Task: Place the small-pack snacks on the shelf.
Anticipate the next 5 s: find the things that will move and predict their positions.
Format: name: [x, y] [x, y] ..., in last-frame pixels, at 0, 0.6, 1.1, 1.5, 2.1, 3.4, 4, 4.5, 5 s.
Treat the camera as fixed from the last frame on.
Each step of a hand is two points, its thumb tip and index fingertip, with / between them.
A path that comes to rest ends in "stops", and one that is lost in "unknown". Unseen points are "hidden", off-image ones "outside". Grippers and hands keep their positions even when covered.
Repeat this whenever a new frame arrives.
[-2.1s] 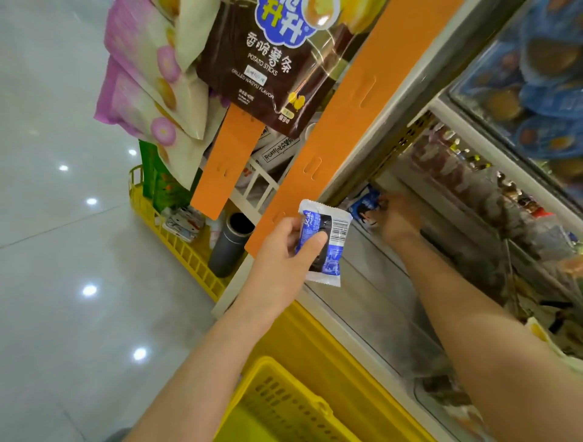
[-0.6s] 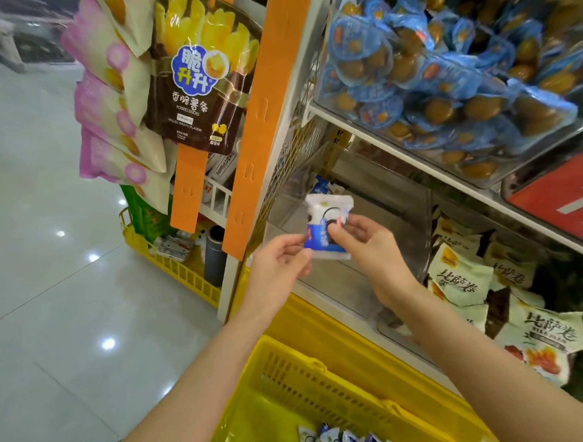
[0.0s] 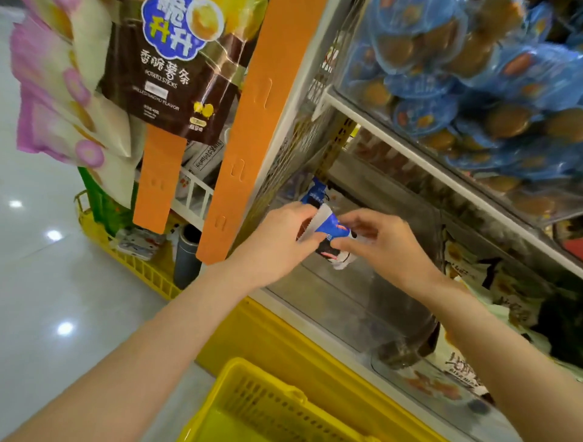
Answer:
blue and white cookie packet: [330, 236] [357, 215] stops
left hand: [323, 230]/[326, 222] [311, 266]/[305, 267] [311, 262]/[308, 267] [301, 267]/[308, 255] [228, 396]/[221, 367] outside outside outside outside
right hand: [331, 243]/[327, 225] [350, 214]/[360, 210] [348, 206]/[356, 202] [346, 231]/[348, 218] [319, 434]/[317, 417] outside outside outside outside

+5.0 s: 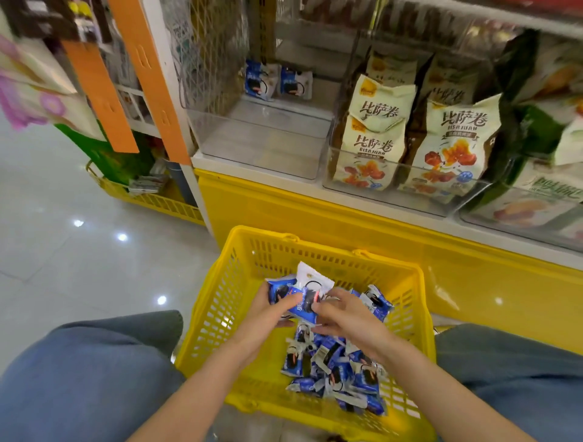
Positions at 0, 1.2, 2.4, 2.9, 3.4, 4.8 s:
blue and white cookie packet: [281, 292] [169, 145] [214, 149] [263, 80] [293, 84] [292, 89]
blue and white cookie packet: [310, 292] [253, 93] stops
left hand: [304, 295]/[293, 280] [168, 139]/[161, 134] [206, 152]/[204, 137] [203, 94]/[207, 88] [229, 111]/[235, 125] [217, 233]/[213, 220]
right hand: [308, 305]/[318, 289] [253, 96]/[264, 90] [207, 152]/[203, 140] [263, 87]/[260, 65] [295, 84]/[301, 76] [316, 256]/[309, 254]

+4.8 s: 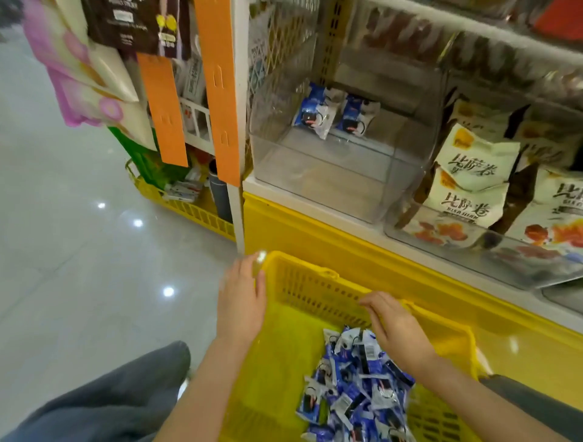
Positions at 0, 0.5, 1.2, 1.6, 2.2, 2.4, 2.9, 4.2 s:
blue and white cookie packet: hidden [375, 347] [341, 357] [358, 376] [358, 394] [336, 384] [357, 345] [226, 148]
blue and white cookie packet: hidden hidden hidden hidden outside [386, 413] [379, 352] [307, 118]
left hand: [262, 270]/[258, 253] [245, 296]/[245, 311] [269, 307]/[261, 283] [354, 385]/[349, 361] [351, 389]/[346, 374] [334, 375]/[324, 364] [368, 337]/[357, 313] [245, 155]/[239, 135]
right hand: [365, 311]/[357, 305] [371, 354]/[383, 336] [343, 352]/[345, 350] [388, 358]/[378, 361] outside [379, 408]/[390, 405] [388, 335]/[379, 333] [310, 122]/[319, 112]

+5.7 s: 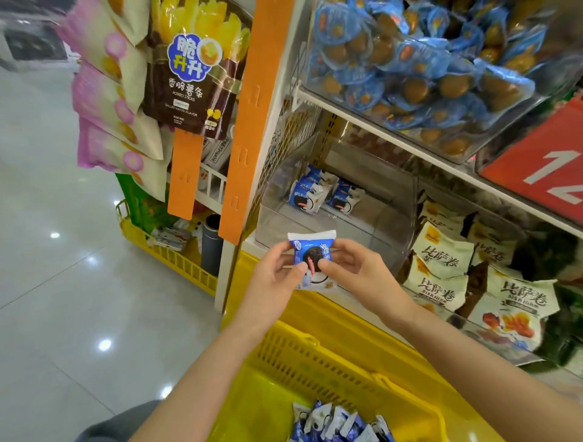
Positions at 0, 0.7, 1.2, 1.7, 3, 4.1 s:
blue and white cookie packet: [312, 259] [342, 203] [338, 202] [343, 205] stops
left hand: [306, 261]/[305, 238] [302, 220]/[304, 226] [297, 223]/[302, 229] [314, 240]/[313, 230] [222, 363]/[215, 376] outside
right hand: [317, 261]/[316, 242] [342, 202]/[349, 193] [339, 198]/[346, 188] [338, 285]/[337, 256] outside outside

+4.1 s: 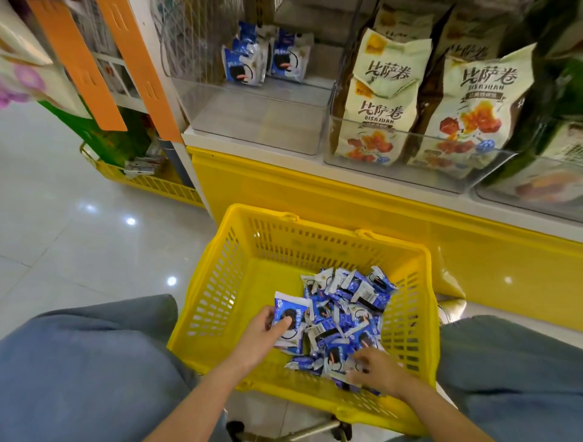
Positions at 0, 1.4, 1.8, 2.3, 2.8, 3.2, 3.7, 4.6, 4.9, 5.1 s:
blue and white cookie packet: [291, 320] [258, 237] [209, 164] [146, 113] [123, 103] [121, 99] [144, 108] [168, 105] [182, 111] [181, 119]
blue and white cookie packet: [343, 361] [265, 264] [211, 196] [154, 137] [130, 121] [130, 117] [155, 124] [183, 102] [191, 96] [250, 22]
blue and white cookie packet: hidden [293, 254] [255, 194] [243, 49] [245, 72] [237, 69] [227, 64] stops
left hand: [289, 317]/[287, 313] [278, 244]/[281, 232] [226, 172]/[236, 161] [159, 116]/[166, 109] [131, 100]/[145, 100] [132, 98]/[145, 96] [142, 101]/[161, 104] [182, 112]/[170, 96] [189, 116]/[178, 101] [183, 116]/[176, 108]
right hand: [345, 373]/[350, 353] [292, 273]/[291, 237] [248, 197]/[249, 170] [231, 46]/[250, 36] [241, 76]/[253, 60] [238, 73]/[249, 58] [172, 46]/[167, 38] [182, 106]/[207, 82] [203, 104]/[205, 90] [256, 21]/[276, 10]

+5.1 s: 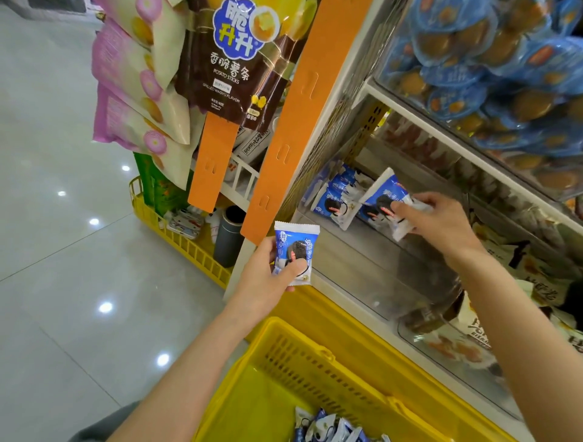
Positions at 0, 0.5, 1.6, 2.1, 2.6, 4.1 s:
blue and white cookie packet: [295, 253] [291, 246] [377, 278] [430, 225] [413, 214] [404, 224]
blue and white cookie packet: [391, 204] [374, 217] stops
left hand: [303, 257]/[291, 238] [297, 248]/[284, 229] [377, 299]/[365, 269] [364, 236]/[363, 213] [344, 234]/[337, 237] [345, 373]/[349, 352]
right hand: [392, 202]/[405, 196] [373, 220]/[381, 211] [369, 291]/[371, 276] [425, 222]/[436, 213] [411, 217]/[421, 211] [377, 427]/[380, 400]

